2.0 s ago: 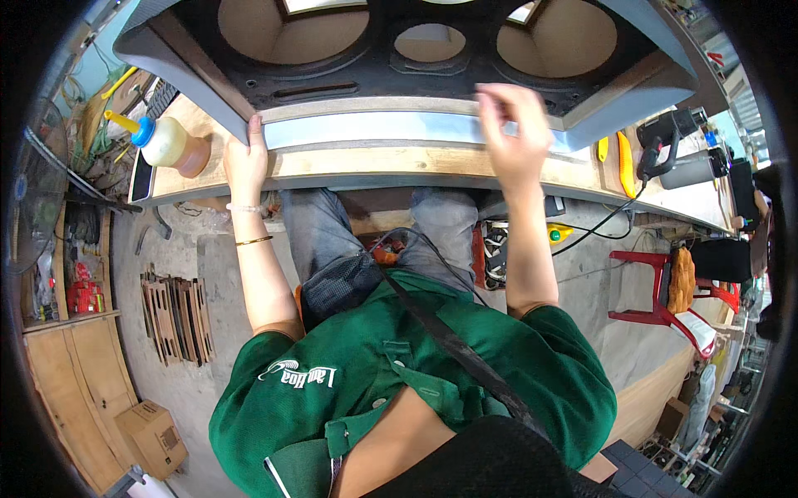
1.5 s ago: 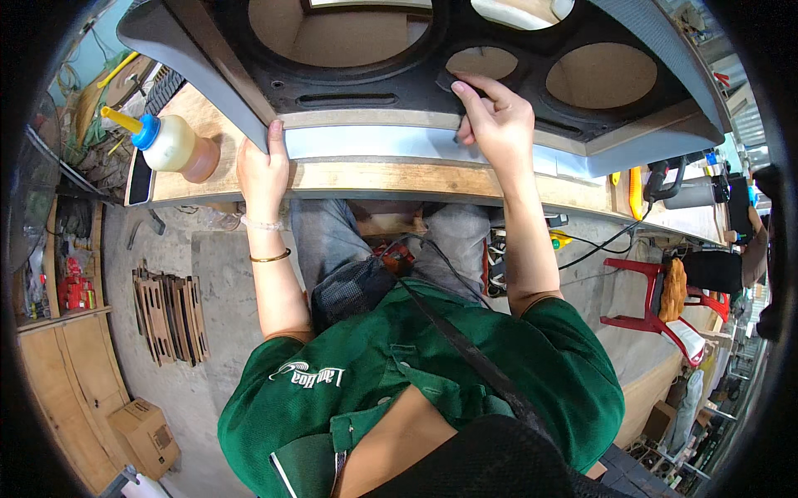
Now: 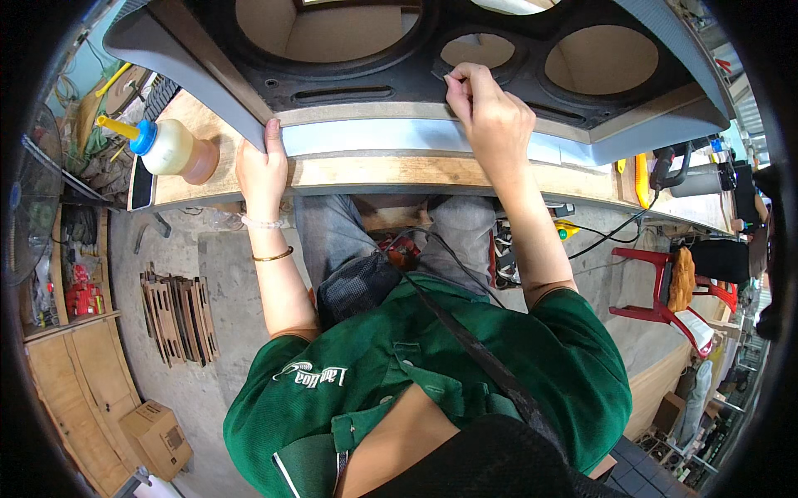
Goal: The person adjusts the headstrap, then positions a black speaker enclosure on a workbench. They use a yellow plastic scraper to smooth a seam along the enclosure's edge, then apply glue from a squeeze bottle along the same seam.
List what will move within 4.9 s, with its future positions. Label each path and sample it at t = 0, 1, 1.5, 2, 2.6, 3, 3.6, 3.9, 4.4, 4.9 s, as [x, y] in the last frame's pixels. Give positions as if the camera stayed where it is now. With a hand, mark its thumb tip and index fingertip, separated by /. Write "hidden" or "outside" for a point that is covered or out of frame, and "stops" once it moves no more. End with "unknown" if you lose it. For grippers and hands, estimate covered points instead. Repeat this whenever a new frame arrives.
yellow plastic scraper: hidden hidden hidden hidden hidden hidden hidden hidden [599, 136] [426, 174]
black speaker enclosure with grey covering: [436, 68] [443, 75] [436, 74] [437, 74] [431, 75] [393, 52] [379, 42] [395, 57] [444, 80] [444, 80]
left hand: [274, 121]/[269, 126] [271, 120]/[266, 130] [272, 123]/[267, 127] [274, 122]/[270, 128] [271, 122]/[268, 129] [258, 124]/[252, 125] [255, 137]/[245, 130] [266, 151]/[256, 142] [398, 162]/[415, 137] [420, 196]/[433, 185]
right hand: [451, 85]/[461, 79] [476, 100]/[484, 88] [463, 83]/[469, 75] [462, 84]/[469, 76] [490, 124]/[498, 115] [546, 258]/[550, 258] [615, 128]/[621, 126] [612, 121]/[616, 120] [592, 163]/[603, 149] [440, 185]/[438, 170]

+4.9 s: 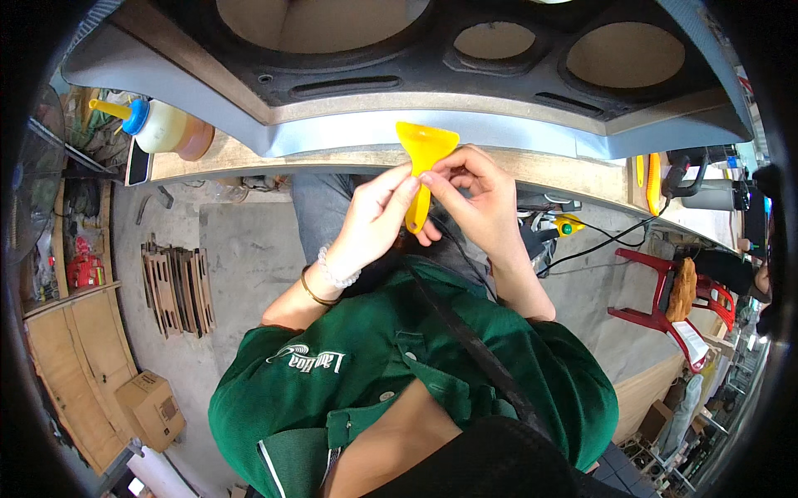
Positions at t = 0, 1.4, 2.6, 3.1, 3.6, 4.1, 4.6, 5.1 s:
yellow plastic scraper: [424, 159] [425, 149] [441, 168] [445, 166] [441, 161] [426, 144] stops
left hand: [416, 183]/[432, 171] [430, 178]/[434, 155] [434, 185]/[440, 164] [446, 188]/[453, 179] [442, 184]/[455, 183] [433, 172]/[442, 144] [436, 175]/[443, 155] [433, 175]/[442, 173]
right hand: [437, 172]/[437, 156] [444, 127]/[429, 138] [483, 121]/[440, 138] [490, 118]/[459, 145] [488, 126]/[461, 143] [448, 151]/[440, 131] [452, 136]/[441, 138] [464, 135]/[443, 130]

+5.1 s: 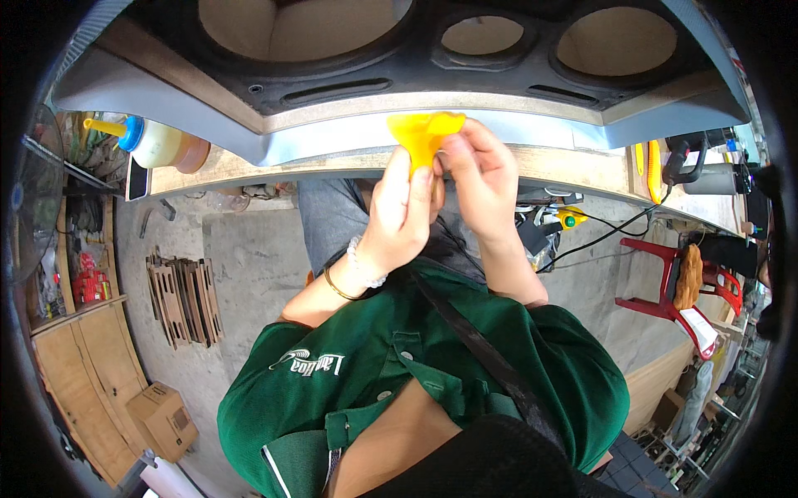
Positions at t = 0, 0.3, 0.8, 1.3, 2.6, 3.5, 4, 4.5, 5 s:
yellow plastic scraper: [421, 139] [435, 151] [448, 157] [456, 167] [450, 154] [442, 158] [445, 147] [457, 158] [469, 180]
left hand: [429, 175]/[438, 172] [440, 181]/[444, 172] [448, 190]/[453, 177] [456, 198]/[461, 169] [447, 190]/[455, 176] [444, 190]/[452, 188] [439, 184]/[446, 181] [445, 193]/[448, 172] [452, 215]/[461, 187]
right hand: [457, 133]/[435, 129] [452, 136]/[442, 137] [460, 146]/[454, 135] [468, 140]/[454, 143] [525, 125]/[455, 137] [484, 137]/[464, 144] [450, 152]/[437, 132] [478, 123]/[450, 147] [464, 143]/[454, 168]

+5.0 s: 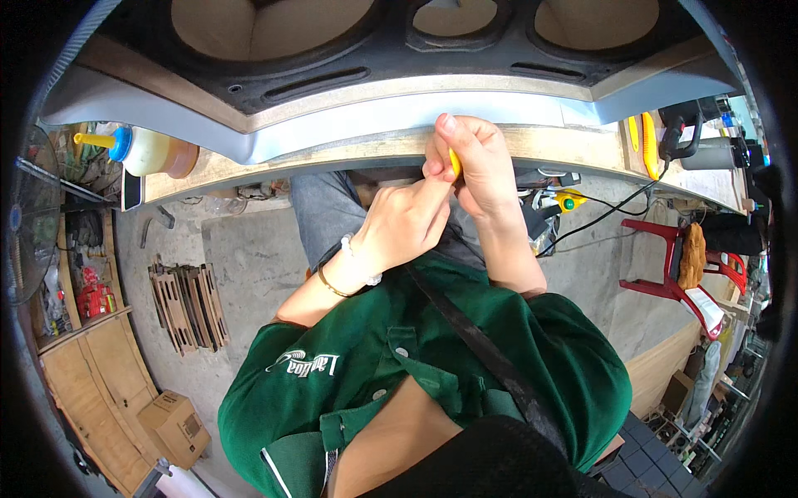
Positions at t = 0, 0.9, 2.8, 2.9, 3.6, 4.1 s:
yellow plastic scraper: [454, 162] [416, 141] [444, 147] [445, 148] [447, 136] [423, 140]
left hand: [440, 199]/[448, 170] [411, 180]/[418, 176] [423, 189]/[427, 168] [423, 189]/[428, 166] [426, 181]/[426, 161] [423, 172]/[429, 172]
right hand: [445, 123]/[437, 151] [446, 117]/[409, 123] [433, 145]/[431, 139] [435, 144]/[434, 139] [421, 142]/[431, 119] [448, 114]/[425, 116]

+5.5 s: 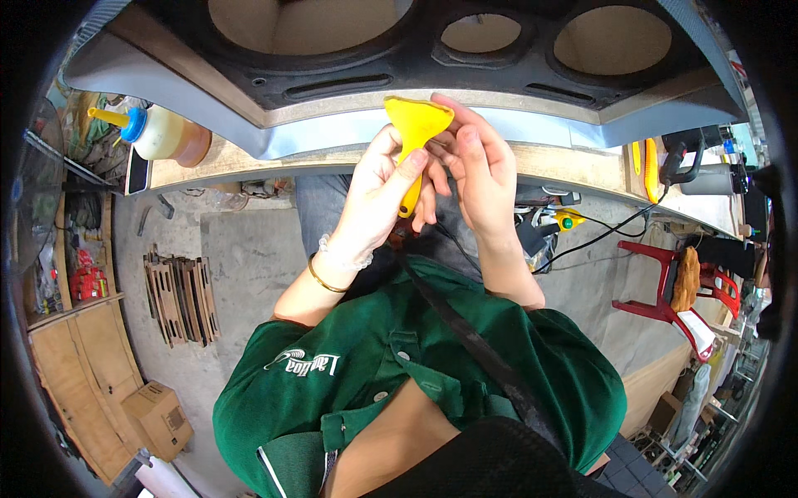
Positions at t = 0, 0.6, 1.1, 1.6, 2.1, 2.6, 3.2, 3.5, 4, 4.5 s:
yellow plastic scraper: [414, 134] [436, 152] [436, 150] [425, 148] [448, 166] [439, 166] [429, 180] [434, 193] [428, 187] [427, 175]
left hand: [416, 147]/[436, 139] [436, 175]/[450, 181] [428, 171]/[429, 171] [426, 174]/[434, 182] [442, 190]/[448, 198] [434, 193]/[441, 184] [418, 183]/[421, 212] [423, 188]/[419, 220] [414, 185]/[422, 207] [419, 188]/[419, 208]
right hand: [452, 128]/[443, 102] [475, 121]/[454, 134] [452, 147]/[454, 128] [452, 141]/[428, 132] [484, 120]/[452, 153] [458, 141]/[452, 157] [462, 185]/[427, 147] [447, 179]/[407, 157] [441, 180]/[400, 161] [457, 168]/[412, 156]

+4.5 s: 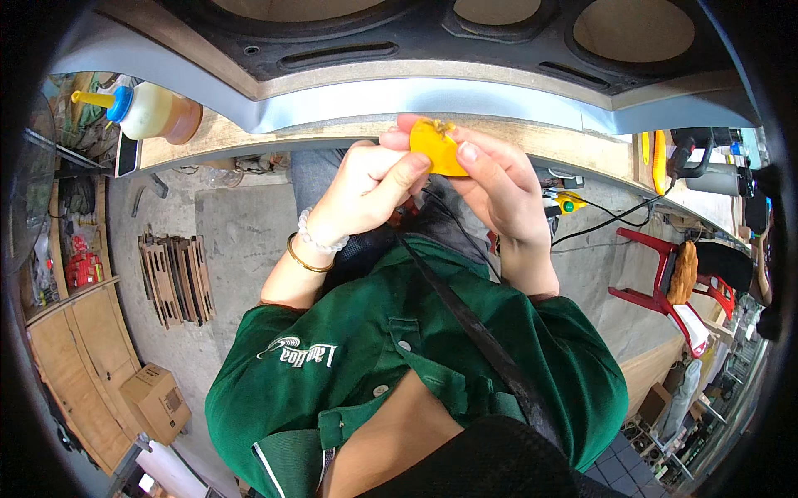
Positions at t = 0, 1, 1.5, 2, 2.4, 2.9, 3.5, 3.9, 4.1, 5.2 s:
yellow plastic scraper: [434, 149] [455, 181] [453, 135] [452, 135] [457, 144] [454, 174] [462, 207] [423, 121] [432, 133] [433, 145]
left hand: [425, 164]/[423, 185] [438, 201]/[439, 200] [438, 170]/[436, 171] [442, 172]/[444, 154] [447, 174]/[455, 156] [447, 191]/[445, 205] [445, 222]/[443, 230] [416, 115]/[444, 140] [431, 122]/[452, 129] [428, 137]/[450, 138]
right hand: [469, 143]/[418, 128] [456, 163]/[424, 169] [443, 138]/[444, 111] [454, 133]/[449, 123] [472, 127]/[446, 123] [455, 139]/[443, 154] [553, 114]/[538, 109] [576, 208]/[567, 198] [548, 237]/[546, 236] [518, 245]/[521, 243]

